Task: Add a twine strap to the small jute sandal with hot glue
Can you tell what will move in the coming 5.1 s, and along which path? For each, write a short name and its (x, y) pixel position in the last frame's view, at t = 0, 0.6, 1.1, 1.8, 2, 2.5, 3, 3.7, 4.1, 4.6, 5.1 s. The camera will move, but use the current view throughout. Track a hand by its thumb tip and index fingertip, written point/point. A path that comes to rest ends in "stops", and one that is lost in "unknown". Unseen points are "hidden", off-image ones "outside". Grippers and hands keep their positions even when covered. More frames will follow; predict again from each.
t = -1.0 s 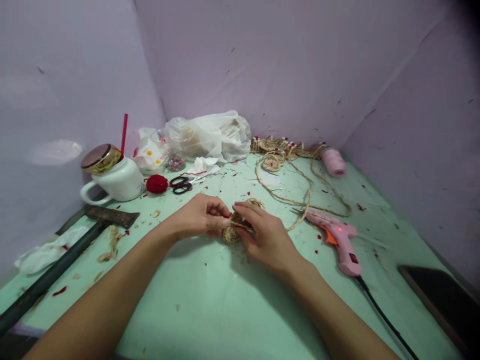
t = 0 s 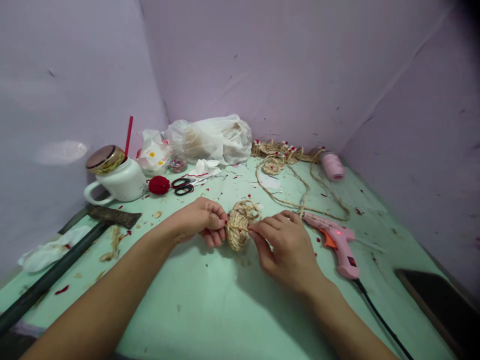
small jute sandal: (240, 225) (241, 231) (244, 232) (245, 231) (244, 231) (243, 232) (241, 234) (243, 233) (243, 231) (250, 224) (247, 230)
left hand: (228, 228)/(227, 227) (229, 238)/(223, 243) (234, 243)/(228, 246) (238, 240)/(232, 244) (232, 243)/(225, 249) (228, 248)/(230, 249) (234, 245)/(229, 250) (230, 250)/(231, 251) (229, 253)/(230, 247) (236, 236)/(239, 236) (238, 242)/(233, 250)
right hand: (253, 234)/(248, 237) (248, 235)/(260, 261) (247, 244)/(255, 269) (250, 238)/(255, 247) (250, 239)/(251, 247) (251, 245)/(250, 249) (251, 236)/(249, 246) (282, 233)/(273, 229) (253, 244)/(249, 241) (259, 235)/(252, 234) (254, 240)/(253, 247)

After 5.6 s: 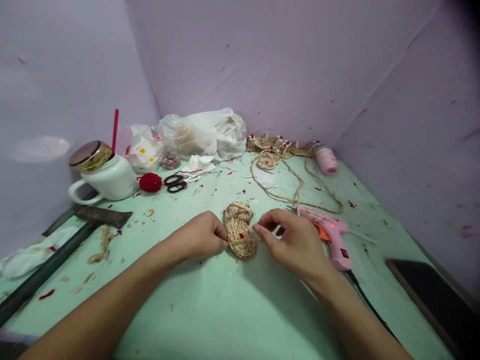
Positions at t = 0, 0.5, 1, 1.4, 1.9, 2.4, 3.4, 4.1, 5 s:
small jute sandal: (239, 230) (242, 224) (249, 222) (244, 221) (240, 215) (241, 214) (247, 220) (245, 213) (245, 208)
long jute twine strand: (298, 200) (302, 199) (304, 199) (302, 199) (300, 198) (289, 197) (280, 193) (282, 194) (280, 197)
left hand: (223, 246)/(220, 253) (231, 241)/(231, 244) (243, 224)/(240, 227) (241, 227)/(239, 231) (237, 223)/(233, 226) (239, 220)/(234, 225) (243, 220)/(244, 231) (239, 240)/(244, 227) (245, 235)/(247, 219)
right hand: (256, 230)/(260, 235) (254, 240)/(259, 249) (254, 247)/(262, 252) (257, 246)/(265, 251) (285, 220)/(270, 211) (260, 228)/(260, 235) (262, 234)/(264, 237) (261, 228)/(265, 232) (264, 225)/(264, 223)

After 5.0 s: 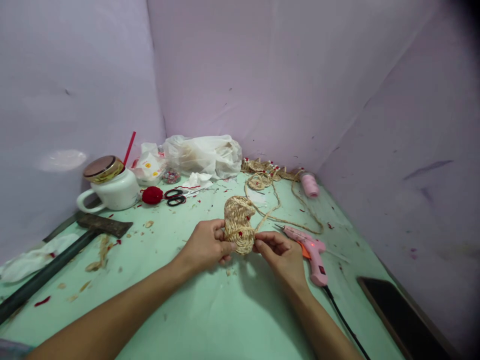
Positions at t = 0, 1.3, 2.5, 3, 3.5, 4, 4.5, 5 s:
small jute sandal: (239, 224) (226, 254) (232, 266) (232, 265) (237, 264) (240, 266) (232, 263) (239, 261)
left hand: (238, 247)/(240, 233) (203, 208)/(203, 207) (231, 254)/(234, 261) (233, 252)/(237, 256) (238, 249)/(242, 255) (234, 249)/(242, 257) (234, 245)/(236, 248) (241, 243)/(245, 251)
right hand: (254, 240)/(255, 238) (250, 260)/(247, 250) (244, 256)/(242, 255) (242, 253)/(239, 248) (243, 251)/(243, 249) (245, 251)/(243, 250) (244, 251)/(241, 245) (247, 245)/(246, 245)

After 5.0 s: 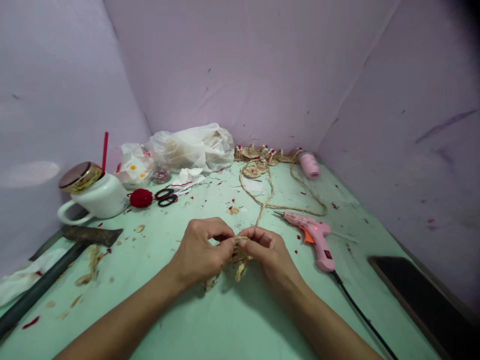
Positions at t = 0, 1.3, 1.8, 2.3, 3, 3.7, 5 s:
small jute sandal: (233, 258) (225, 255) (212, 257) (212, 257) (213, 255) (209, 257) (214, 258)
long jute twine strand: (264, 205) (265, 205) (261, 205) (257, 208) (254, 203) stops
left hand: (232, 239)/(237, 248) (222, 233)/(225, 239) (202, 208)/(201, 217) (127, 198)/(134, 201) (171, 196)/(176, 190) (214, 227)/(236, 221) (226, 234)/(231, 239)
right hand: (237, 241)/(238, 241) (278, 217)/(276, 218) (268, 227)/(266, 237) (245, 221)/(247, 234) (237, 230)/(230, 229) (226, 250)/(234, 235) (232, 258)/(239, 240)

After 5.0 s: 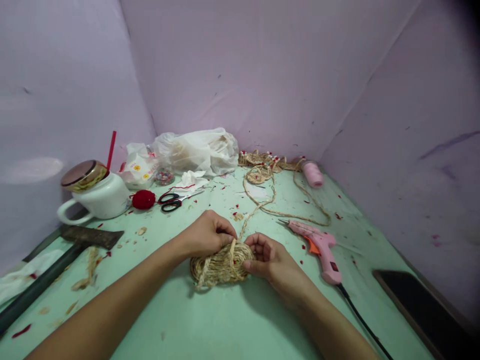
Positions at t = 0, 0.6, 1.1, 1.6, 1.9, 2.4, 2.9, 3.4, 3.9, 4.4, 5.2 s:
small jute sandal: (221, 266) (222, 264) (224, 264) (236, 230) (233, 233) (232, 236) (227, 261) (231, 261) (235, 262) (236, 258) (239, 254)
long jute twine strand: (260, 208) (263, 208) (263, 207) (264, 208) (262, 207) (262, 207) (263, 208) (261, 208) (261, 205) (261, 198) (266, 194)
left hand: (233, 241)/(238, 247) (236, 243)/(241, 247) (238, 239)/(240, 247) (226, 206)/(229, 207) (226, 207)/(230, 212) (226, 211)/(227, 211) (178, 205)/(182, 204) (165, 209)/(171, 202) (166, 212)/(175, 205) unknown
right hand: (241, 267)/(247, 248) (243, 267)/(239, 237) (245, 265)/(237, 239) (254, 240)/(250, 225) (251, 243)/(251, 226) (249, 247)/(249, 228) (247, 263)/(241, 242) (251, 261)/(244, 239) (259, 251)/(249, 240) (250, 255)/(251, 240) (254, 250)/(255, 224)

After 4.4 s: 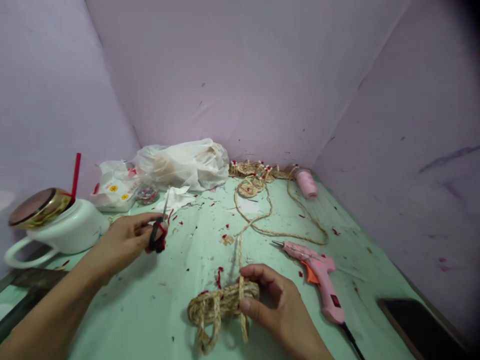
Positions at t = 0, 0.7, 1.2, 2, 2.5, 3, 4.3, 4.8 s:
black-handled scissors: hidden hidden (211, 289) (222, 287) (224, 288) (224, 285) (137, 193) (146, 214)
right hand: (239, 300)/(240, 276) (242, 297)/(245, 256) (242, 304)/(244, 252) (240, 301)/(242, 253) (238, 302)/(242, 255) (236, 301)/(239, 255) (232, 294)/(236, 268) (234, 298)/(238, 279)

